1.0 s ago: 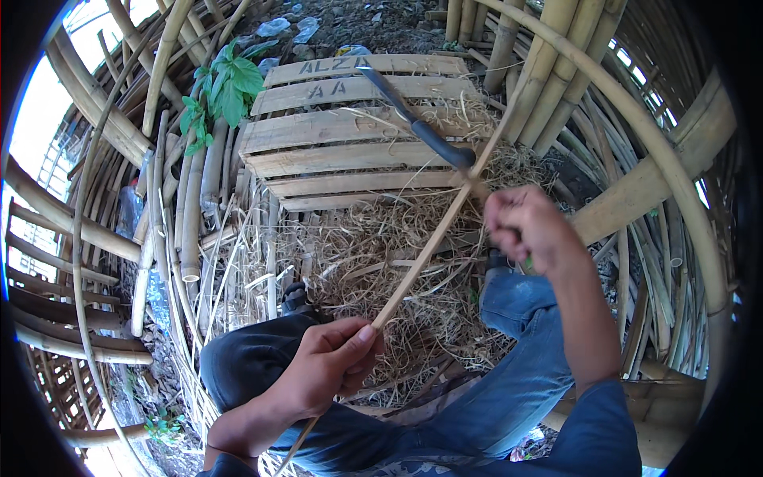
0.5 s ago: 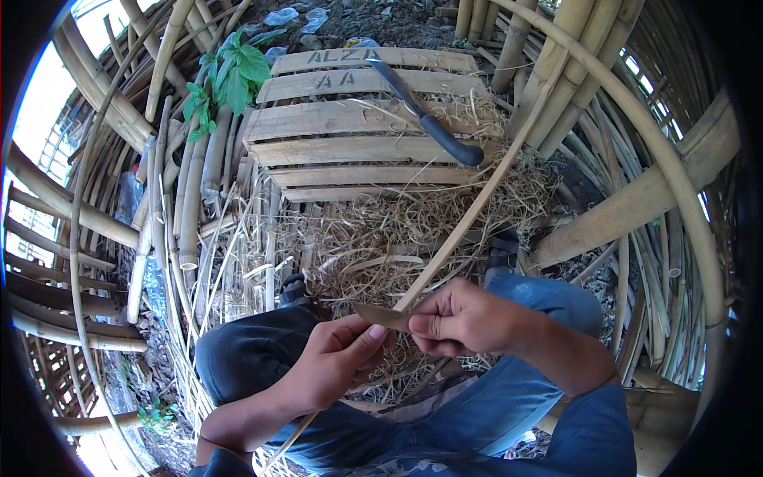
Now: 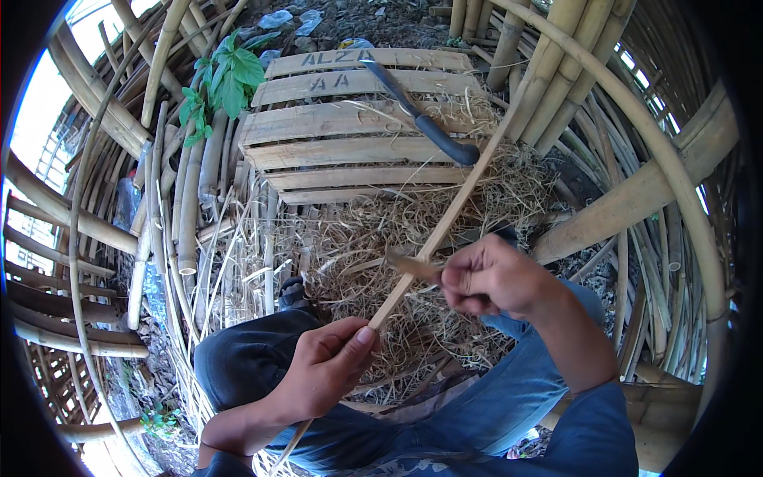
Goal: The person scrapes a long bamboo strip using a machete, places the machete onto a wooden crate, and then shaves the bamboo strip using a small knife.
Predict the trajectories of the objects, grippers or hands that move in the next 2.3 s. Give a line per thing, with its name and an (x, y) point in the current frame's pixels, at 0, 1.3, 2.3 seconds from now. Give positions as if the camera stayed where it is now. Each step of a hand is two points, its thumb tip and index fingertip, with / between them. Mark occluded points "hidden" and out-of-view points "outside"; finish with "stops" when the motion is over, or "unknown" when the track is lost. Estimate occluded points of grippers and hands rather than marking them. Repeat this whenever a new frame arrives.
small knife: (421, 270) (404, 294) hidden
left hand: (370, 330)/(382, 349) (369, 321)/(379, 351) (345, 320)/(353, 352)
right hand: (441, 279)/(449, 300) (421, 296)/(433, 323) (530, 185)/(528, 206)

